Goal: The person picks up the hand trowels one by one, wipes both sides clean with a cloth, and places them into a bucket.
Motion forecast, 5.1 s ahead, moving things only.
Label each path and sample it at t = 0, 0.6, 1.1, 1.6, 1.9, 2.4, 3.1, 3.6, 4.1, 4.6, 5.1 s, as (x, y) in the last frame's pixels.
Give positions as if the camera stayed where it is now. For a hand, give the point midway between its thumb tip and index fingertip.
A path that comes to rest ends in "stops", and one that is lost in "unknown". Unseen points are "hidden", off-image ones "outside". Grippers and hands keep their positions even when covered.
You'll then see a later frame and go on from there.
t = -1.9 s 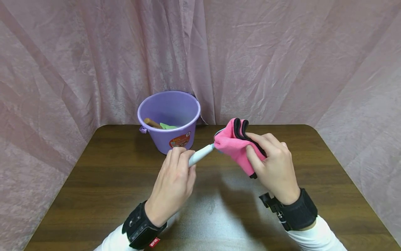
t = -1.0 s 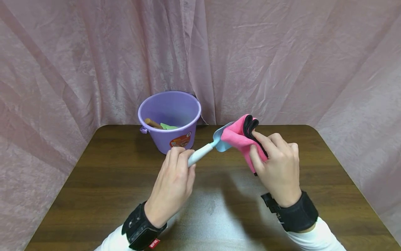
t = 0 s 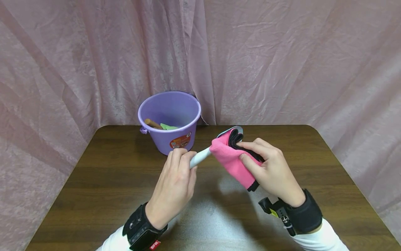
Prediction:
pink cloth with black trim: (236, 157) (236, 157) (243, 149) (248, 145) (245, 147) (239, 154) (237, 163) (240, 156) (246, 142) (242, 138) (234, 147)
right hand: (237, 150) (239, 150) (249, 143) (255, 140) (252, 144) (243, 149) (238, 155) (243, 149) (254, 140) (250, 141) (240, 149)

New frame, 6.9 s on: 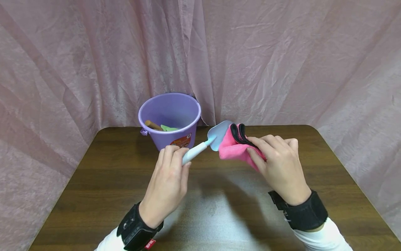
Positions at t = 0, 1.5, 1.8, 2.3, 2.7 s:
light blue trowel with white handle: (205, 144) (208, 148) (208, 151) (209, 152) (204, 154)
pink cloth with black trim: (240, 147) (251, 138) (247, 141) (237, 140) (224, 145)
left hand: (187, 156) (192, 160) (195, 161) stops
right hand: (246, 144) (251, 137) (246, 140) (238, 146) (231, 155)

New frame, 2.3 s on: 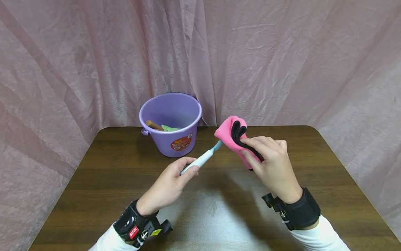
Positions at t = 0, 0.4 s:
pink cloth with black trim: (238, 140) (225, 146)
right hand: (239, 147) (232, 155)

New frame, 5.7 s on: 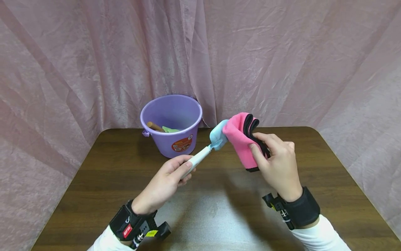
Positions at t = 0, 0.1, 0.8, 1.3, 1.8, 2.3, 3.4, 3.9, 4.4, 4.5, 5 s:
pink cloth with black trim: (245, 140) (242, 140) (224, 147) (222, 153) (236, 141) (250, 139) (232, 145) (221, 155) (224, 151) (227, 148) (242, 140)
right hand: (249, 140) (247, 141) (236, 149) (235, 151) (245, 142) (255, 136) (240, 147) (233, 154) (237, 149) (238, 147) (249, 139)

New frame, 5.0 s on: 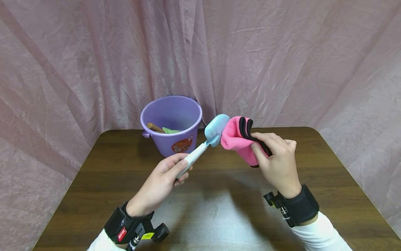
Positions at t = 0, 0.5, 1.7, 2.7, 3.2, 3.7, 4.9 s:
pink cloth with black trim: (242, 140) (250, 138) (227, 150) (237, 148) (245, 142) (253, 137) (239, 152)
right hand: (249, 139) (256, 136) (235, 152) (242, 146) (251, 139) (258, 135) (243, 147)

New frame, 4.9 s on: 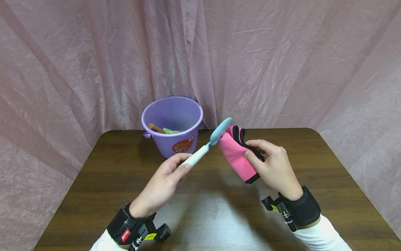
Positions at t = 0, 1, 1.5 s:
light blue trowel with white handle: (207, 147) (204, 153) (195, 156)
pink cloth with black trim: (240, 153) (236, 165) (239, 159)
left hand: (192, 162) (185, 160) (176, 160)
right hand: (243, 148) (237, 154) (238, 154)

